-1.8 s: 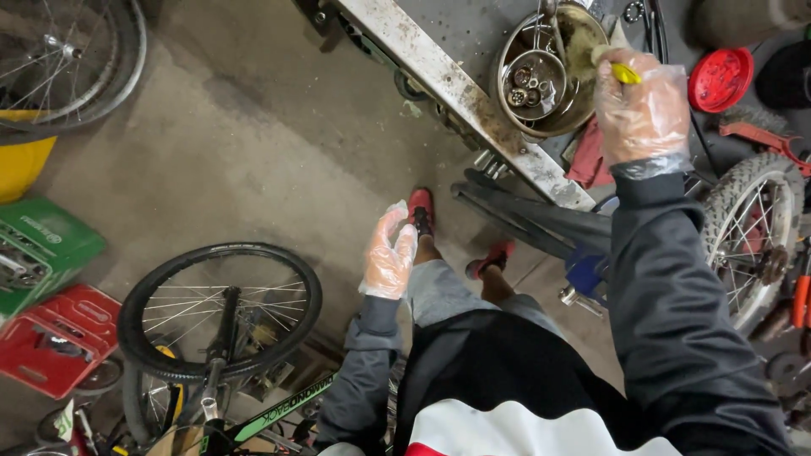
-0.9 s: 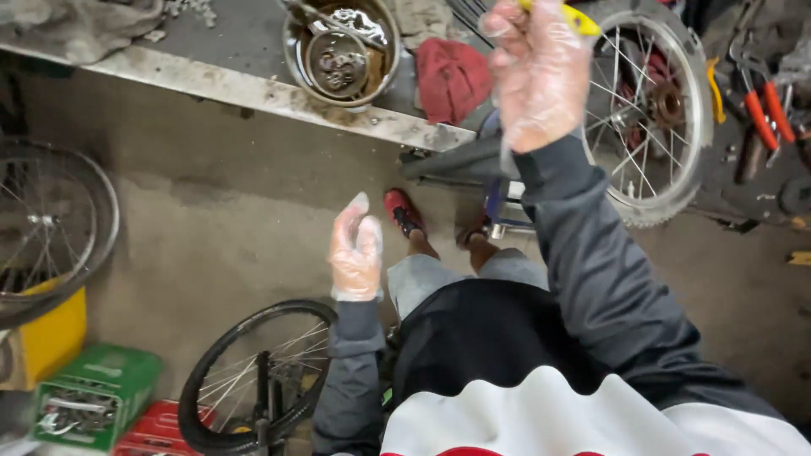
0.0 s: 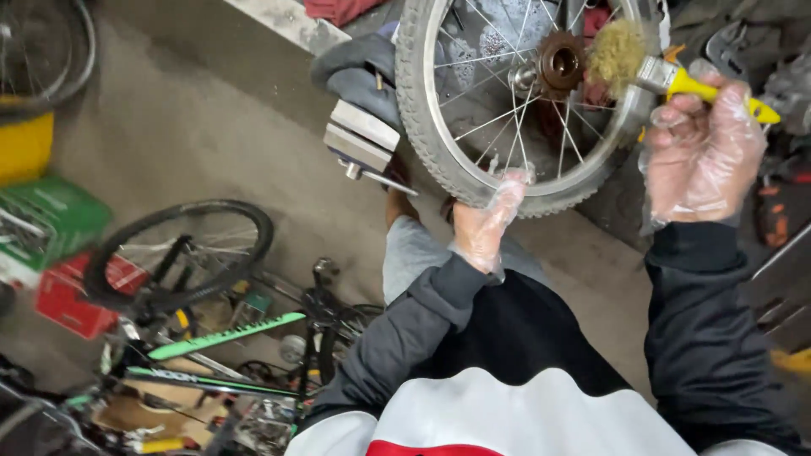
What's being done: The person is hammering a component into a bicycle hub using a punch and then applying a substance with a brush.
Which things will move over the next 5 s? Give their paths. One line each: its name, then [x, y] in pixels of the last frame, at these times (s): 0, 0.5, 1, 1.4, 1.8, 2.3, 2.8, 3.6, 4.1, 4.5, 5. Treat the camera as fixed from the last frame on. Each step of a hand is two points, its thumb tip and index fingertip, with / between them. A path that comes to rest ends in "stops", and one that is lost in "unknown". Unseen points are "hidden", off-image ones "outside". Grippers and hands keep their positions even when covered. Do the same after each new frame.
yellow-handled paintbrush: [675, 80] [723, 81] [685, 88] [710, 76] [703, 91] [757, 74] [691, 60] [742, 61] [724, 91] [716, 94] [803, 78]
small bicycle wheel with grey tire and rusty sprocket: [530, 79] [602, 78] [608, 78] [606, 74] [602, 75] [603, 75] [601, 76] stops
left hand: [521, 187]/[517, 178] [566, 184]/[575, 178] [560, 186]/[558, 170] [556, 183]/[545, 177] [552, 185]/[542, 173] [548, 186]/[535, 171] [543, 187]/[534, 170] [543, 183]/[535, 169] [540, 182]/[526, 164] stops
right hand: [736, 92]/[709, 81] [784, 89]/[758, 84] [739, 87]/[723, 84] [772, 76]/[753, 74] [766, 89]/[753, 86] outside/[796, 75] [756, 57]/[732, 51] [794, 64]/[772, 60] [791, 96]/[768, 86] [780, 98]/[761, 90] outside

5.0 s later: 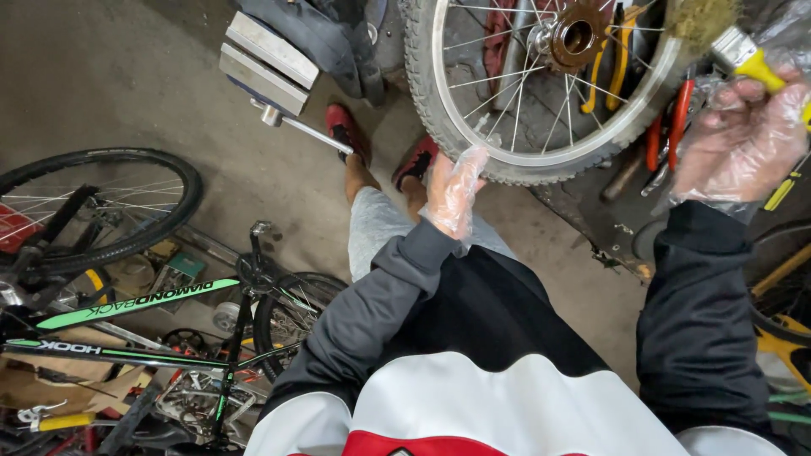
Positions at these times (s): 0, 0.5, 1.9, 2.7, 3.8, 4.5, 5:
yellow-handled paintbrush: [750, 62] [731, 84] [694, 94] [755, 102] [639, 62] [619, 58] [637, 81]
left hand: [480, 150]/[474, 132] [482, 152]/[472, 141] [484, 156]/[479, 158] [460, 166]/[445, 167] [259, 231]/[263, 220] [255, 257]/[256, 248] [253, 258]/[253, 249]
right hand: [791, 95]/[781, 80] [774, 112]/[759, 97] [736, 114]/[722, 113] [780, 142]/[777, 125] [694, 75]/[678, 68] [676, 63]/[659, 62] [694, 92]/[674, 89]

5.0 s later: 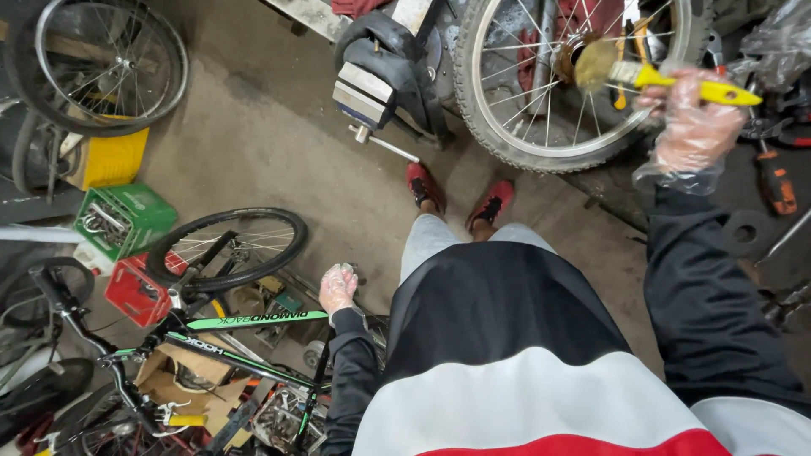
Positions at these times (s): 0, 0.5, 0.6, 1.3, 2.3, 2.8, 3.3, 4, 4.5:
yellow-handled paintbrush: [644, 76] [698, 52] [745, 56] [634, 23] outside stops
left hand: [337, 270]/[337, 265] [331, 270]/[331, 265] [327, 272]/[327, 268] [275, 240]/[268, 237] [230, 177]/[225, 176] [258, 138]/[251, 132] [286, 164]/[279, 158] [375, 148]/[379, 145] [434, 111]/[434, 103]
right hand: [690, 70]/[672, 71] [741, 62]/[723, 55] [789, 70]/[770, 65] [659, 42]/[661, 34] outside [400, 110]/[416, 108] [537, 198]/[542, 190] [632, 196]/[634, 187] [645, 144]/[660, 125]

